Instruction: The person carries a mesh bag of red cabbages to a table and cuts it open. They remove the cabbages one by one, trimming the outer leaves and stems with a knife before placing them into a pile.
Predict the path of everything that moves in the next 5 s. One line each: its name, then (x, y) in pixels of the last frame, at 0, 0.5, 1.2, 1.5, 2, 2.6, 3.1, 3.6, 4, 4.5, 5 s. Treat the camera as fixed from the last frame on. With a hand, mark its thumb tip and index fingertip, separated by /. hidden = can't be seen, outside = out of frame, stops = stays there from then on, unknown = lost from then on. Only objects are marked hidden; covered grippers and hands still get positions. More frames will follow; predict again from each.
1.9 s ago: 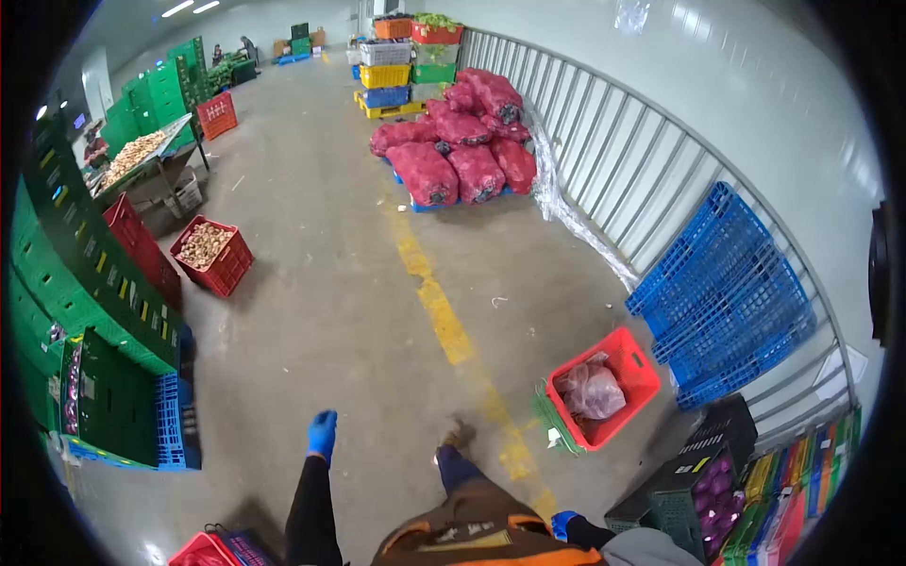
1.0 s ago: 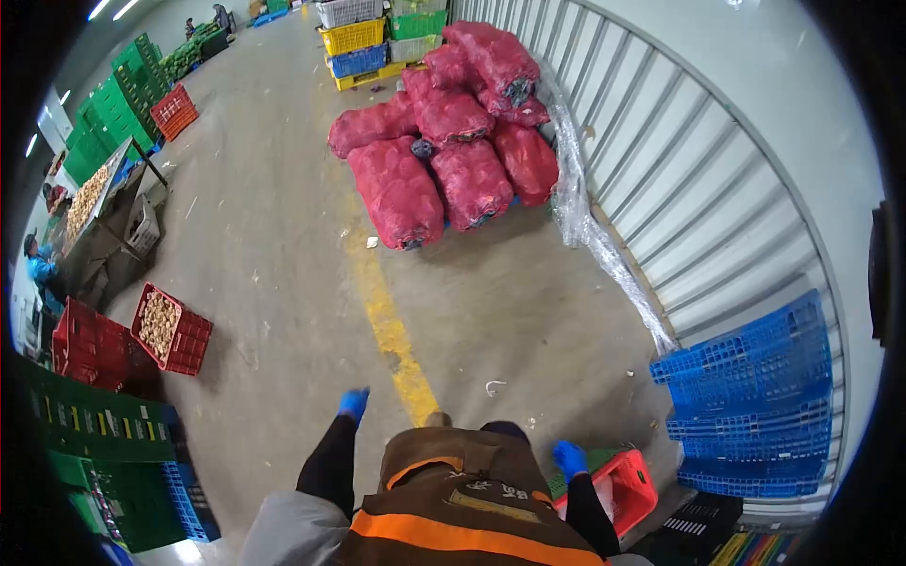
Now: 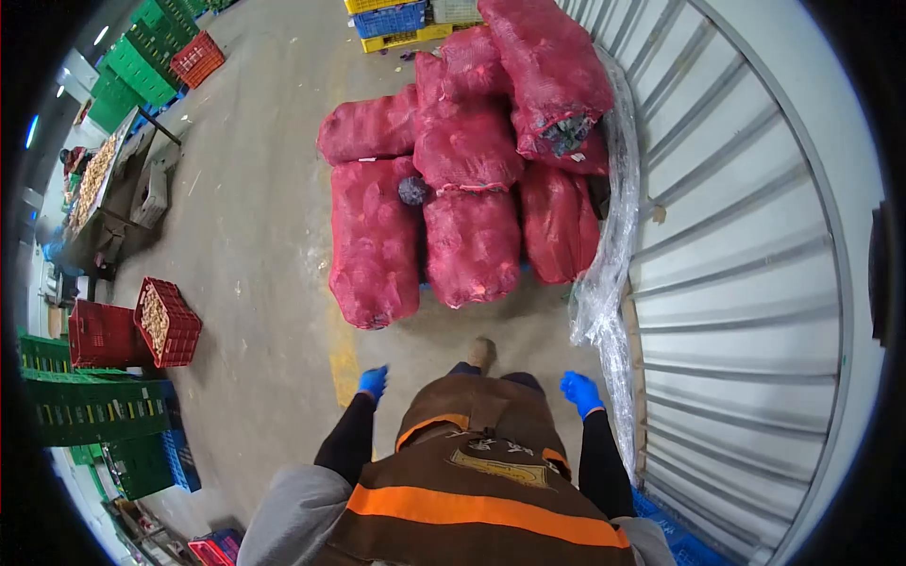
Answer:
red mesh bag of cabbages: (375, 241) (375, 241) (375, 241) (375, 241) (375, 241) (378, 234) (375, 246) (374, 244) (370, 241) (362, 254) (353, 254)
left hand: (385, 365)/(389, 371) (429, 297)/(425, 300) (330, 255)/(328, 256) (363, 227)/(362, 228) (417, 197)/(416, 171) (378, 160)/(378, 158) (382, 160)/(382, 164) (381, 155)/(385, 154) (359, 163)/(354, 162) (343, 177)/(333, 187) (310, 179)/(310, 188)
right hand: (568, 374)/(564, 374) (564, 315)/(561, 319) (411, 305)/(406, 308) (375, 282)/(371, 285) (340, 297)/(336, 297) (374, 325)/(373, 325) (382, 330)/(378, 332) (384, 327)/(380, 328) (391, 321)/(389, 315) (388, 335)/(384, 337) (379, 339)/(375, 341)

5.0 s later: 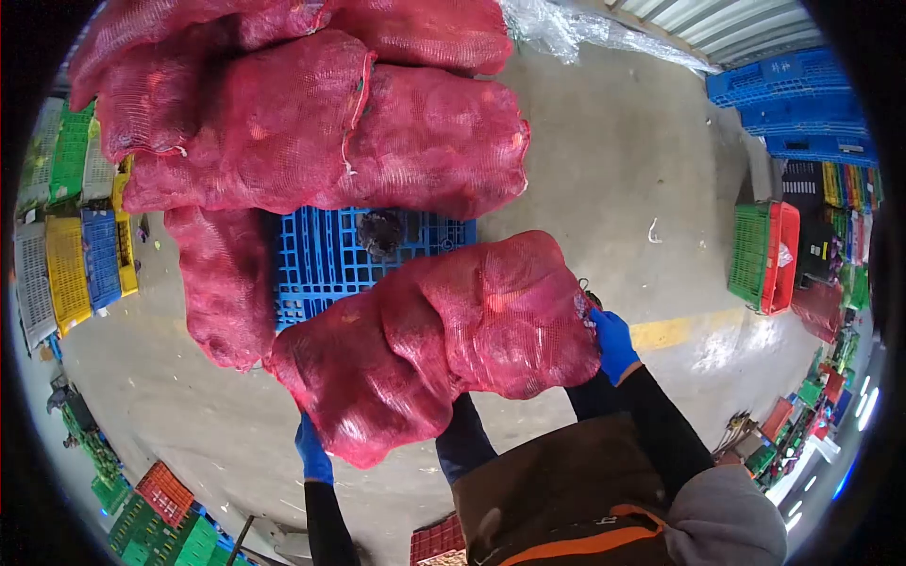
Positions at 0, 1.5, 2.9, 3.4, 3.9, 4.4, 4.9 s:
red mesh bag of cabbages: (436, 340) (767, 487) (818, 422) (824, 401) stops
left hand: (302, 410)/(315, 406) (803, 433)/(794, 426) (836, 384)/(833, 382) (839, 369)/(836, 367) (840, 376)/(838, 372) (836, 370)/(835, 368) (837, 378)/(836, 378)
right hand: (591, 311)/(588, 317) (700, 535)/(699, 531) (786, 459)/(787, 457) (797, 435)/(797, 433) (805, 428)/(805, 427) (809, 421)/(810, 420) (812, 420)/(813, 419)

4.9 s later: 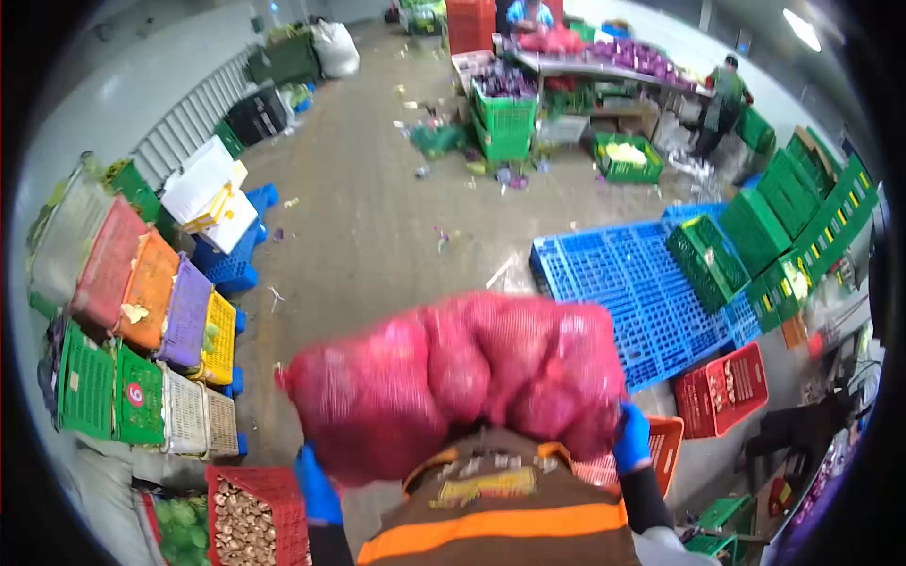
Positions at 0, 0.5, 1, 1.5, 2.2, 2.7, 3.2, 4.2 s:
red mesh bag of cabbages: (456, 379) (511, 145) (533, 82) (571, 52) (583, 33) (576, 39) stops
curved knife: hidden hidden hidden hidden hidden hidden (565, 58) (582, 35)
left hand: (306, 444)/(317, 439) (391, 183)/(398, 187) (473, 79)/(473, 84) (526, 53)/(524, 55) (538, 33)/(534, 34) (560, 55)/(550, 53) (550, 53)/(544, 49) (542, 44)/(539, 45)
right hand: (622, 407)/(620, 411) (604, 214)/(601, 216) (606, 146)/(602, 146) (624, 98)/(622, 99) (622, 38)/(624, 37) (591, 50)/(595, 47) (582, 46)/(586, 43) (582, 40)/(581, 44)

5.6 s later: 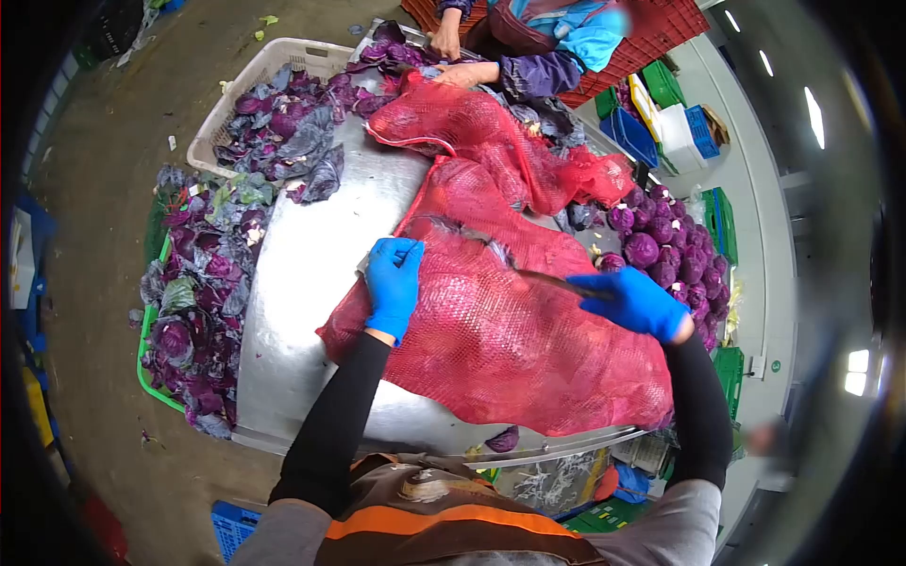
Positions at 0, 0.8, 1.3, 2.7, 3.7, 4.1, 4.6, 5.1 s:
red mesh bag of cabbages: (495, 318) (545, 342) (540, 342) (561, 370) (572, 387) (590, 380) (584, 345) (539, 319)
curved knife: (563, 284) (627, 369) (612, 360) hidden (633, 483) (627, 478) (620, 437) (640, 404)
left hand: (422, 245)/(413, 247) (466, 344)/(455, 332) (575, 386)/(564, 365) (523, 471)/(512, 452) (503, 475)/(495, 464) (503, 424)/(513, 413) (465, 375)/(445, 350) (455, 382)/(424, 350)
right hand: (585, 308)/(571, 282) (639, 387)/(633, 376) (621, 374)/(616, 356) (649, 452)/(650, 441) (617, 491)/(626, 480) (609, 473)/(602, 470) (594, 431)/(589, 427) (618, 397)/(608, 395)

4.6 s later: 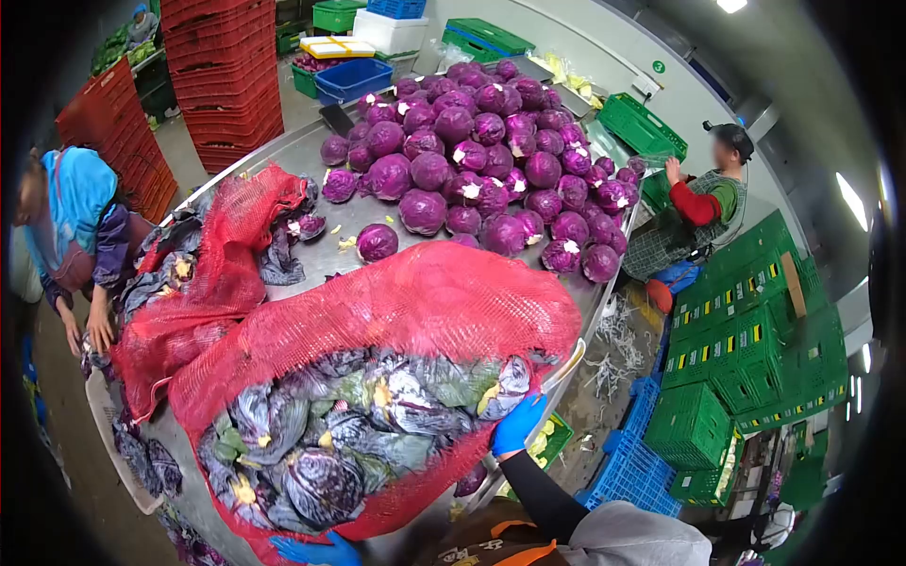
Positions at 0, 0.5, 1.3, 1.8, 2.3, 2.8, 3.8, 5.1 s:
red mesh bag of cabbages: (371, 396) (320, 416) (258, 495) (257, 493) (240, 497) (229, 494) (311, 460) (293, 459)
curved knife: (561, 374) (540, 323) (290, 513) (355, 565) (222, 543) (223, 560) (381, 553) outside
small red cabbage: hidden hidden hidden hidden hidden hidden (307, 554) (268, 556)
left hand: (324, 520)/(282, 528) (338, 519)/(288, 527) (237, 546)/(217, 524) outside/(247, 553) outside/(237, 561) (257, 565)/(251, 558) outside outside/(252, 549)
right hand: (532, 392)/(528, 386) (514, 341)/(504, 347) (311, 540)/(307, 524) outside (214, 539)/(217, 541) (207, 549)/(213, 553) (406, 565)/(394, 553) outside

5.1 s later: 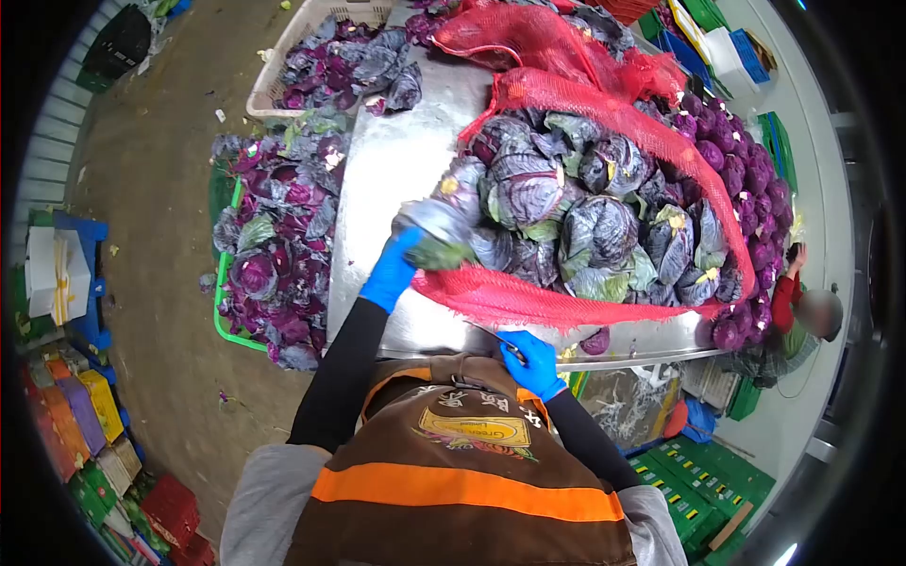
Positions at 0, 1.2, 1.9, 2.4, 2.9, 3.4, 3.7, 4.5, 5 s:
curved knife: (495, 338) (429, 287) (429, 288) (423, 304) (412, 298) (403, 292) (387, 292) (383, 262) (386, 166)
small red cabbage: (433, 233) (386, 299) (385, 301) (384, 306) (386, 305) (384, 306) (367, 314) (384, 302) (372, 309)
outer cabbage leaf: hidden hidden hidden hidden hidden hidden hidden (403, 274) (389, 220)
left hand: (411, 229)/(422, 214) (407, 322)/(363, 276) (414, 321)/(360, 278) (411, 324)/(362, 288) (409, 325)/(365, 286) (404, 329)/(361, 289) (393, 333)/(345, 296) (397, 312)/(351, 286) (366, 310)/(353, 296)
right hand: (504, 347)/(501, 333) (428, 300)/(428, 292) (434, 305)/(435, 291) (428, 314)/(432, 310) (424, 306)/(426, 301) (420, 302)/(422, 296) (410, 305)/(397, 280) (395, 284)/(398, 263) (380, 209)/(393, 192)

